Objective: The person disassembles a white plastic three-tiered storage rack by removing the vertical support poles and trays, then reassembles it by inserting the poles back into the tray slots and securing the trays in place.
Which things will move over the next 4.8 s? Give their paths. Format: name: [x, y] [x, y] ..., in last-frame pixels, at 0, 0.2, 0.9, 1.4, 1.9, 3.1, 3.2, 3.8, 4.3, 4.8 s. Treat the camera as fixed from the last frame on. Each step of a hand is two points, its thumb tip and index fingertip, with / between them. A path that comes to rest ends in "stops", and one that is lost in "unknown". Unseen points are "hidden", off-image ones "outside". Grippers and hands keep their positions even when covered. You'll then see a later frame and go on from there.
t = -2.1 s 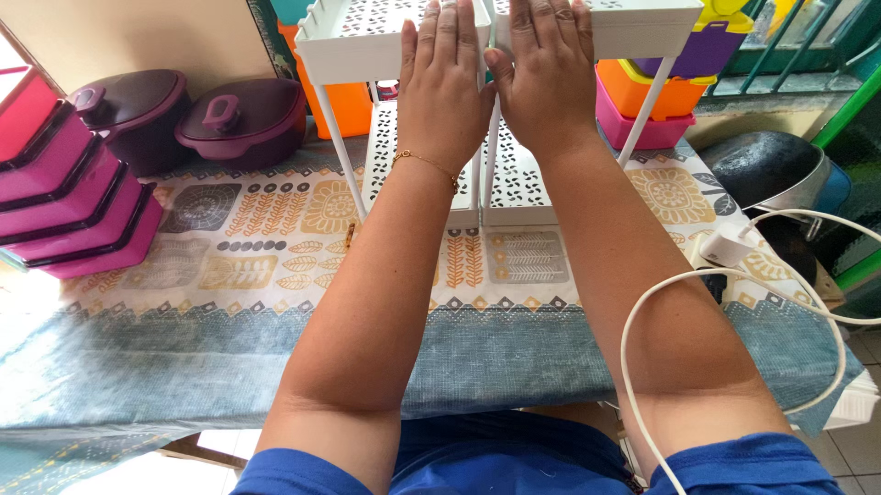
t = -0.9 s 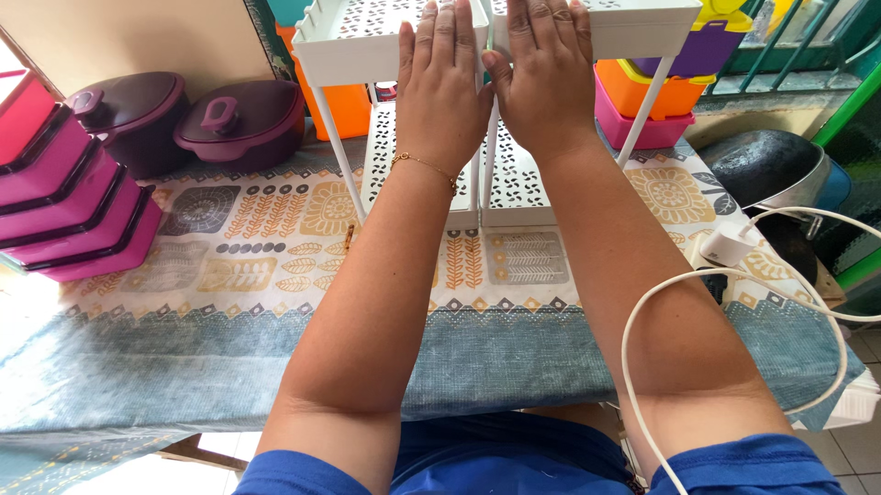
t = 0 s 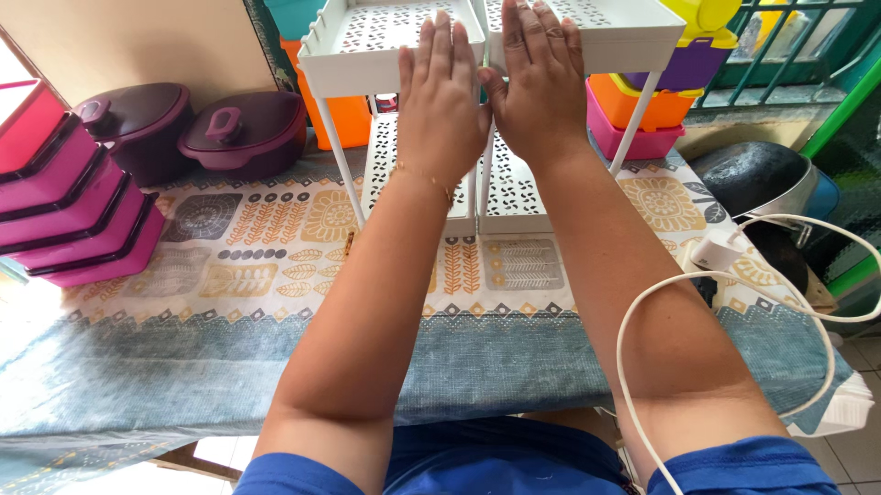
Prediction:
white two-tier plastic rack with hooks: [392, 107] [392, 107] [392, 107] [392, 107] [392, 107] [406, 128] [399, 144] [323, 218] [328, 224] [310, 219]
white two-tier plastic rack: [589, 94] [589, 94] [589, 94] [589, 94] [589, 94] [566, 88] [563, 90] [505, 92] [479, 92] [480, 82]
white charging cable: [713, 275] [713, 275] [753, 256] [742, 281] [827, 293] [815, 285] stops
left hand: [485, 72]/[457, 13] [540, 173]/[517, 178] [699, 390]/[671, 393] [685, 392]/[650, 386] outside [326, 160]/[342, 172] [310, 175]/[329, 188] [201, 296]/[237, 300] [220, 329]/[250, 321] [251, 329]/[268, 315]
right hand: [480, 68]/[512, 2] [481, 70]/outside [484, 75]/[517, 2] [483, 78]/[516, 3] [486, 68]/outside [500, 71]/[502, 17] [494, 71]/[503, 18] [496, 78]/[512, 41] [557, 65]/[568, 27] [525, 154]/[523, 148]

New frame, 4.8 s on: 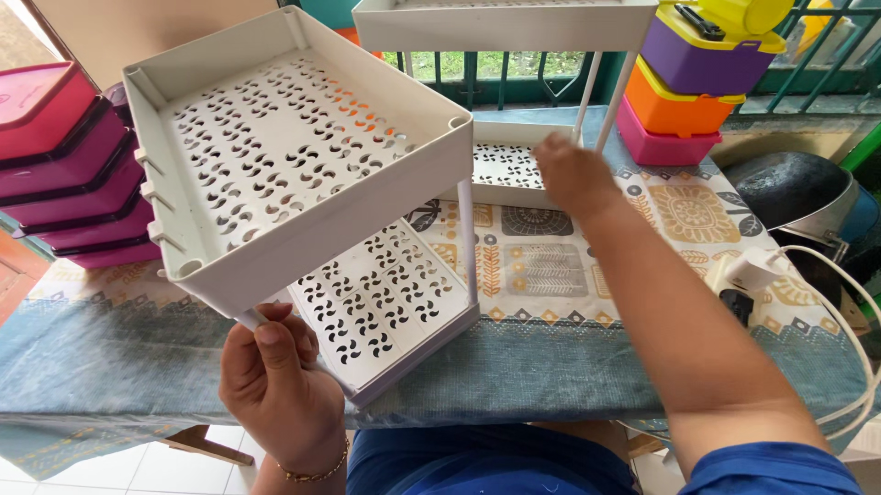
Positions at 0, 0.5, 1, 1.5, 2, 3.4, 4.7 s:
white two-tier plastic rack with hooks: [330, 220] [337, 211] [344, 201] [353, 191] [389, 173] [493, 140] [479, 141]
white two-tier plastic rack: [507, 83] [504, 64] [501, 47] [477, 127] stops
small white plastic hook: [156, 234] [156, 234] [156, 234] [156, 234] [156, 234] [156, 234] [588, 83]
small white plastic hook: [147, 191] [147, 191] [147, 191] [147, 191] [147, 191] [147, 191] [561, 85]
left hand: [267, 329]/[284, 315] [303, 319]/[312, 296] [378, 310]/[390, 288] [365, 263]/[355, 245] [235, 214]/[265, 215] [352, 191]/[374, 186] [347, 192]/[372, 184]
right hand: [548, 157]/[545, 151] [520, 172]/[523, 174] [514, 161]/[527, 143] [495, 265]/[475, 245] [533, 226]/[520, 219] [649, 170]/[677, 145] [628, 68]/[610, 58]

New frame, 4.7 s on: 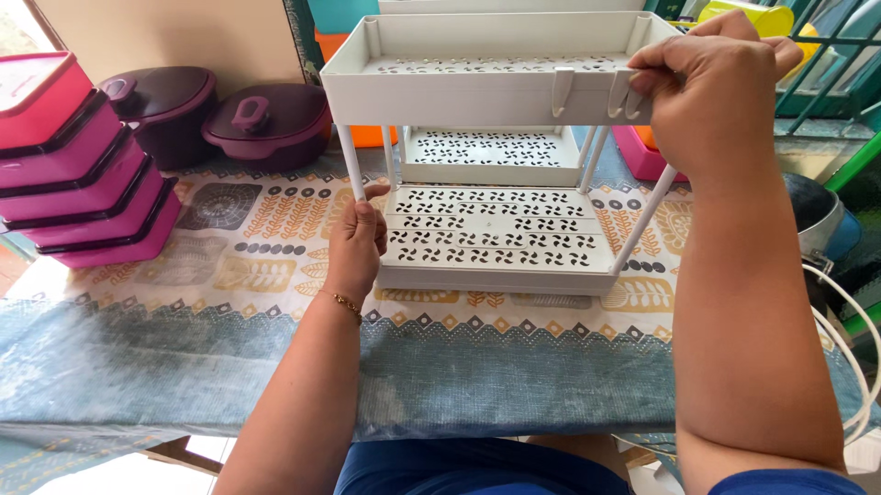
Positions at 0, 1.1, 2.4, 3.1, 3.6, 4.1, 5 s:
white two-tier plastic rack with hooks: [498, 151] [503, 161] [519, 180] [522, 208] [503, 236] [547, 233] [452, 226]
small white plastic hook: [639, 94] [533, 110] [611, 15] stops
small white plastic hook: [618, 94] [518, 110] [579, 16] stops
small white plastic hook: [562, 92] [504, 107] [556, 15] stops
left hand: [362, 198]/[386, 191] [369, 203]/[391, 200] [444, 292]/[452, 299] [586, 325]/[577, 315] [590, 343]/[583, 322] [413, 230]/[417, 189] [494, 304]/[483, 248]
right hand: [657, 84]/[640, 73] [560, 96]/[543, 82] [658, 216]/[686, 169] [619, 215]/[596, 210] [611, 273]/[594, 239] [700, 250]/[673, 217] [610, 206]/[621, 157]

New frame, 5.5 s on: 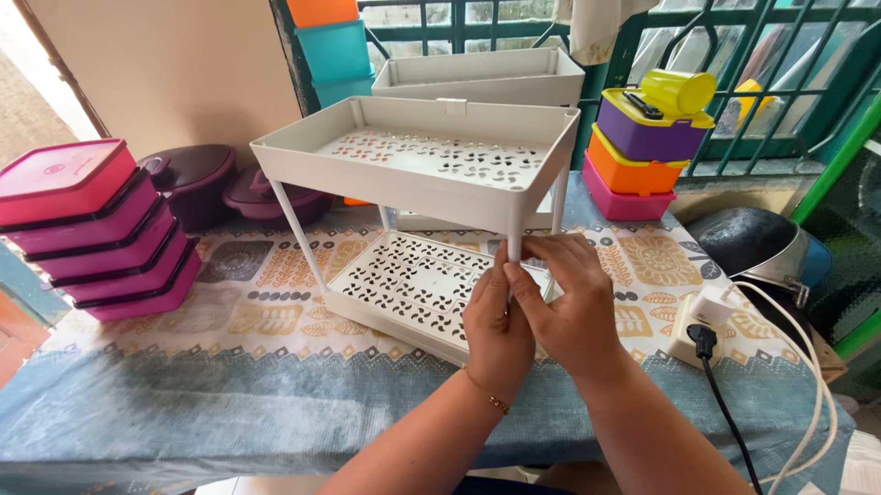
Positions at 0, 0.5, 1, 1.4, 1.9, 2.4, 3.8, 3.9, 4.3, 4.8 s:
white two-tier plastic rack with hooks: [427, 220] [454, 205] [472, 199] [470, 197] [467, 217] [457, 238] [422, 244] [426, 241] [426, 239] [464, 206]
left hand: [521, 280]/[510, 238] [460, 256]/[452, 227] [342, 219]/[336, 201] [343, 227]/[345, 207] [359, 272]/[353, 248] [491, 334]/[476, 297] [518, 315]/[506, 247] [519, 316]/[512, 248] [295, 223]/[247, 202] [332, 234]/[312, 193]
right hand: [511, 264]/[521, 241] [581, 217]/[585, 208] [600, 209]/[602, 196] [600, 203]/[603, 190] [608, 202]/[610, 183] [535, 271]/[541, 236] [573, 188]/[585, 154] [575, 181]/[587, 149] [524, 300]/[559, 270] [586, 210]/[600, 193]

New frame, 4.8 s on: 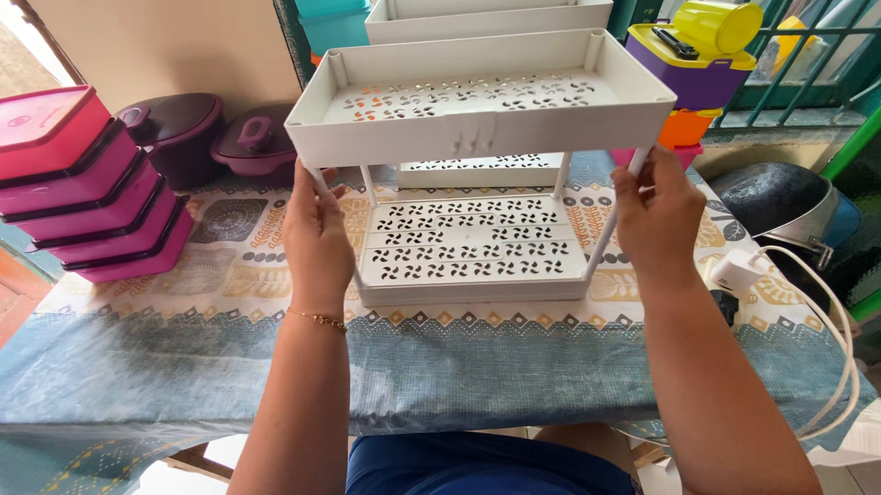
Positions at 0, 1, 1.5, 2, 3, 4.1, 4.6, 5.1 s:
white two-tier plastic rack with hooks: [476, 165] [482, 131] [481, 120] [481, 118] [479, 118] [471, 121] [478, 119] [472, 126]
small white plastic hook: [487, 133] [489, 104] [488, 96] [495, 62] [404, 44] [404, 44] [404, 44] [431, 78]
left hand: [327, 197]/[303, 149] [460, 126]/[443, 63] [469, 124]/[447, 60] [473, 117]/[461, 67] [455, 128]/[438, 90] [444, 132]/[428, 85] [433, 150]/[428, 131] [424, 144]/[431, 119]
right hand: [615, 170]/[632, 150] [484, 130]/[495, 74] [471, 125]/[495, 71] [499, 82]/[503, 62] [507, 87]/[507, 66] [496, 108]/[474, 125] [549, 113]/[556, 115] [461, 106]/[440, 101]

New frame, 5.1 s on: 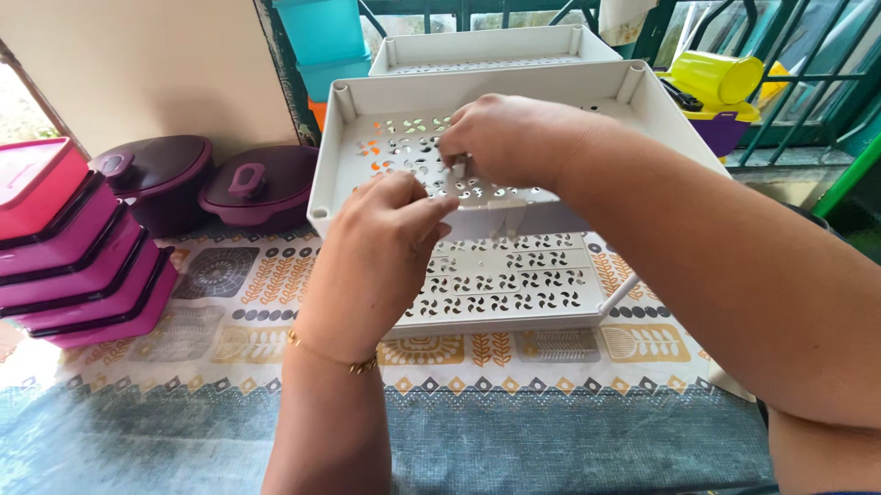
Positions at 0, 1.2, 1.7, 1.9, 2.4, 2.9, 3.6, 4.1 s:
white two-tier plastic rack with hooks: [502, 213] hidden hidden hidden [490, 230] [495, 200] stops
small white plastic hook: [458, 166] [493, 372] [488, 385] [487, 388] [490, 381] stops
small white plastic hook: [513, 219] [513, 219] [513, 219] [513, 219] [513, 219] [513, 219] [489, 177] [491, 176]
right hand: [475, 171]/[452, 165] [505, 381]/[516, 375] [498, 398]/[509, 387] [496, 406]/[506, 392] [507, 345]/[521, 328] [479, 204]/[501, 132] [476, 190]/[486, 151] [479, 184]/[489, 150]

